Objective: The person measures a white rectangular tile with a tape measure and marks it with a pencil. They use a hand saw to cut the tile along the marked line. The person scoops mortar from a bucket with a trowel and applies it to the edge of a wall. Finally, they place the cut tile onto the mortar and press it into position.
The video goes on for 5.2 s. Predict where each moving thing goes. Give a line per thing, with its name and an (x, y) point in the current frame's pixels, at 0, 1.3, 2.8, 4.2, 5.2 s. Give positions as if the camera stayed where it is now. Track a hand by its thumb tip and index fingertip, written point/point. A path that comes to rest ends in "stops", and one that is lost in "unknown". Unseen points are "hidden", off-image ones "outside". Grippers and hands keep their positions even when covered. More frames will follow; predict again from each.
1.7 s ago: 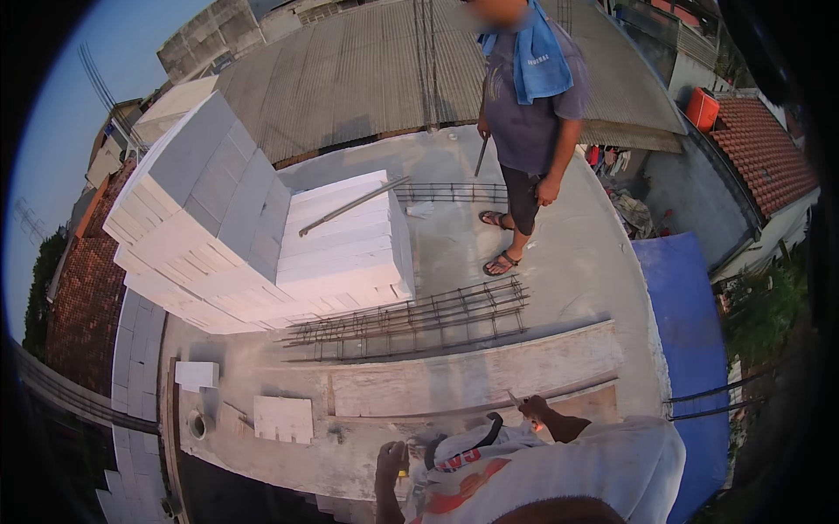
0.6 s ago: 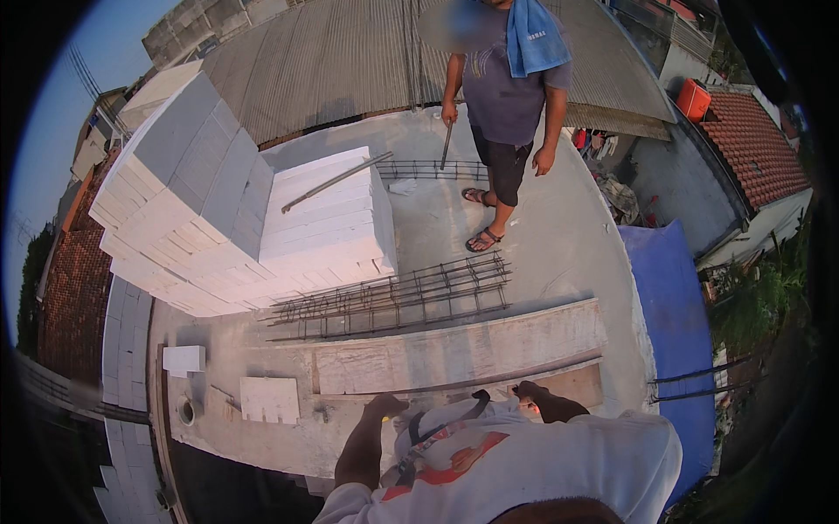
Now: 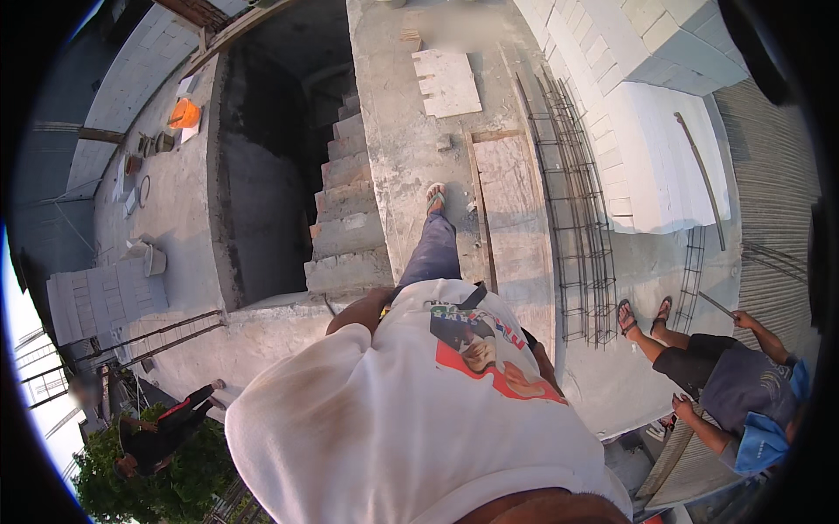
hand saw with orange handle: hidden hidden (499, 195) (552, 245) (654, 265)
left hand: (400, 306)/(395, 299) (409, 249)/(409, 256) (420, 133)/(414, 139) (453, 124)/(445, 126) (420, 142)/(411, 145)
right hand: (519, 347)/(520, 351) (491, 143)/(499, 144) (522, 208)/(518, 211) (557, 244)/(547, 247) (649, 262)/(642, 262)

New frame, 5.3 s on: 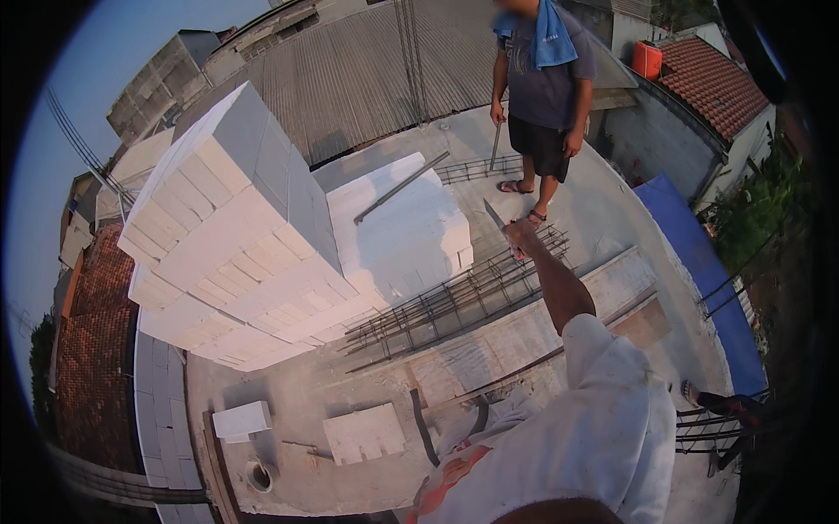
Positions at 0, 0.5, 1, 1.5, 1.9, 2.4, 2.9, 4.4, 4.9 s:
hand saw with orange handle: (502, 224) (507, 328) (490, 383) (484, 377) (465, 374) (441, 369) (415, 399) (203, 433) hidden
yellow and black tape measure: hidden hidden hidden (418, 488) (442, 474) (551, 457) (469, 504) (223, 522) (195, 503)
left hand: (450, 449)/(451, 456) (454, 442)/(454, 449) (442, 435)/(442, 444) (424, 440)/(425, 450) (431, 462)/(432, 472) (524, 455)/(529, 455) (448, 496)/(451, 494) (216, 508)/(227, 518) (192, 493)/(198, 500)
right hand: (502, 235)/(506, 239) (503, 325)/(505, 330) (505, 383)/(508, 385) (509, 380)/(512, 382) (507, 345)/(516, 344) (456, 349)/(458, 346) (435, 380)/(437, 379) (226, 419)/(226, 429) (201, 433)/(204, 434)

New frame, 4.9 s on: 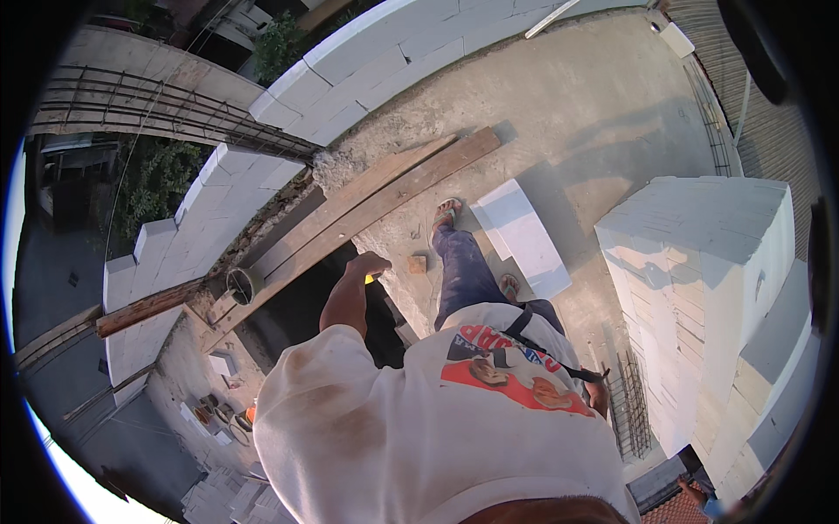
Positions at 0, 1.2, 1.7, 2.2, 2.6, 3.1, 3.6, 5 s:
hand saw with orange handle: hidden (506, 329) (530, 332) (543, 313) (536, 298) stops
yellow and black tape measure: (371, 276) (365, 172) (414, 163) (467, 187) (494, 195) (494, 206) (480, 181) (480, 185)
long white rectangular block: (527, 237) (527, 237) (527, 237) (527, 237) (527, 237) (527, 237) (526, 237) (501, 201)
left hand: (390, 267)/(378, 267) (390, 179)/(378, 177) (435, 164)/(427, 161) (479, 192)/(473, 187) (502, 195)/(501, 194) (512, 203)/(504, 214) (495, 184)/(490, 182) (498, 182)/(491, 192)
right hand: (576, 369)/(576, 379) (470, 355)/(462, 352) (497, 344)/(490, 343) (507, 326)/(505, 329) (514, 315)/(516, 320) (502, 220)/(508, 214) (565, 279)/(569, 298) (491, 198)/(494, 192)

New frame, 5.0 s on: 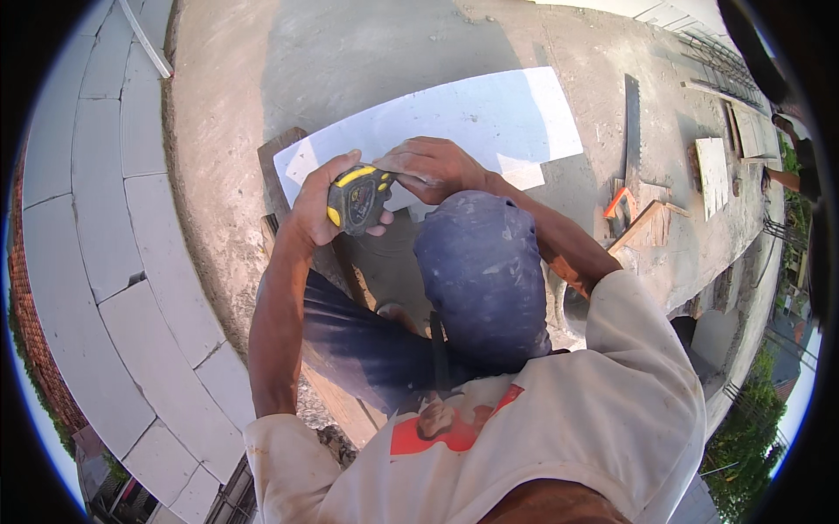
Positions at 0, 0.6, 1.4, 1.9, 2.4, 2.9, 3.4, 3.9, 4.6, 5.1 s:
yellow and black tape measure: (358, 198) (250, 190) (248, 189) (245, 189) (245, 188) (243, 199) (259, 258) (248, 278) (387, 150) (580, 82)
left hand: (357, 150)/(385, 171) (264, 176)/(260, 177) (268, 172)/(269, 170) (264, 176)/(272, 175) (264, 177)/(273, 175) (259, 189)/(268, 188) (282, 243)/(289, 244) (276, 257)/(269, 254) (417, 124)/(396, 142) (421, 109)/(380, 93)
right hand: (399, 175)/(383, 164) (544, 72)/(540, 67) (547, 72)/(543, 64) (540, 73)/(538, 66) (538, 74)/(535, 67) (535, 80)/(532, 74) (566, 144)/(561, 139) (545, 58)/(537, 51) (422, 135)/(422, 121) (561, 81)/(574, 74)

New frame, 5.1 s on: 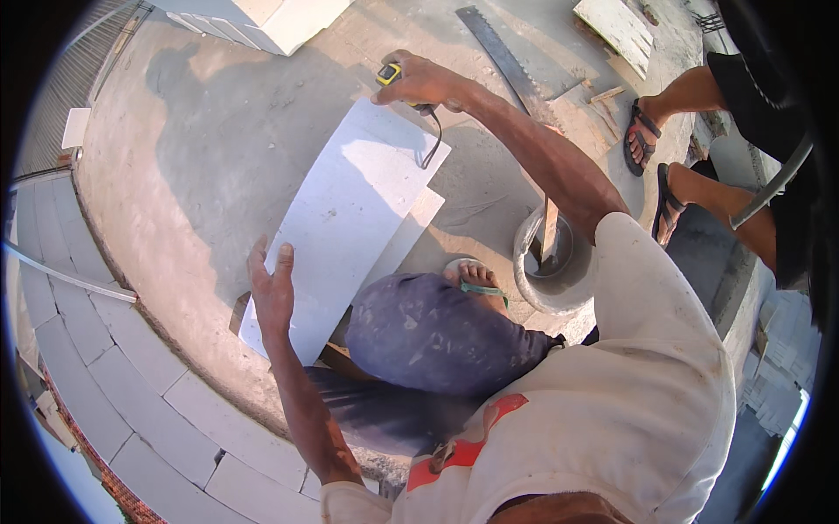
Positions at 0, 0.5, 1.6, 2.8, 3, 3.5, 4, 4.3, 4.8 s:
hand saw with orange handle: (514, 72) (514, 72) (514, 72) (514, 72) (514, 72) (531, 84) (581, 227) (492, 318) (448, 233)
yellow and black tape measure: (400, 81) (466, 53) stops
long white rectangular block: (338, 220) (345, 230) (340, 226) (354, 200) (335, 218) stops
short white block offcut: (406, 233) (406, 233) (394, 258) (357, 335) stops
gray mortar bucket with wooden stick: (557, 258) (557, 258) (557, 258) (650, 130) (651, 119) (648, 132) stops
left hand: (288, 244)/(262, 242) (272, 332)/(276, 345) (257, 301)/(234, 316) (284, 256)/(257, 227) (305, 258)/(266, 226) (319, 253)/(269, 219) (330, 238)/(278, 211) (325, 238)/(273, 210) (318, 242)/(269, 212)
right hand: (377, 104)/(395, 72) (513, 64)/(516, 40) (408, 264)/(411, 249) (650, 166)/(643, 164) (654, 150)/(643, 148) (550, 166)/(551, 153) (642, 251)/(627, 264) (584, 313)/(578, 324) (516, 268)/(523, 270)

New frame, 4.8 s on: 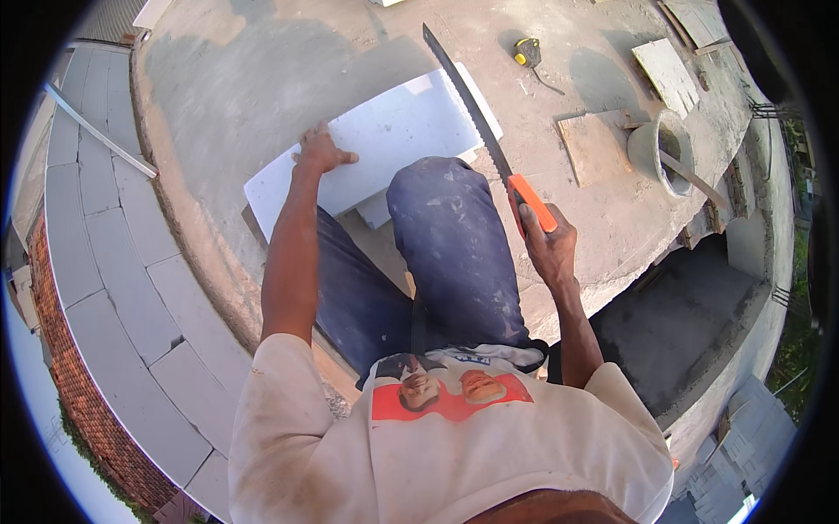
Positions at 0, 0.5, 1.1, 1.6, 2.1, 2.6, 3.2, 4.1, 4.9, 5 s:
hand saw with orange handle: (485, 131) (494, 144) (489, 147) (483, 131) (478, 125) (466, 107) (477, 125) (472, 115) (508, 187) (484, 136)
left hand: (354, 159)/(321, 122) (350, 160)/(319, 124) (355, 159)/(323, 123) (354, 156)/(323, 122) (355, 161)/(325, 129) (442, 114)/(414, 78) stops
right hand: (524, 209)/(528, 219) (535, 233)/(540, 241) (534, 214)/(533, 220) (524, 202)/(532, 219) (517, 187)/(526, 203) (502, 152)/(511, 175) (517, 195)/(523, 209) (510, 172)/(517, 187) (539, 281)/(540, 282) (519, 216)/(524, 225)

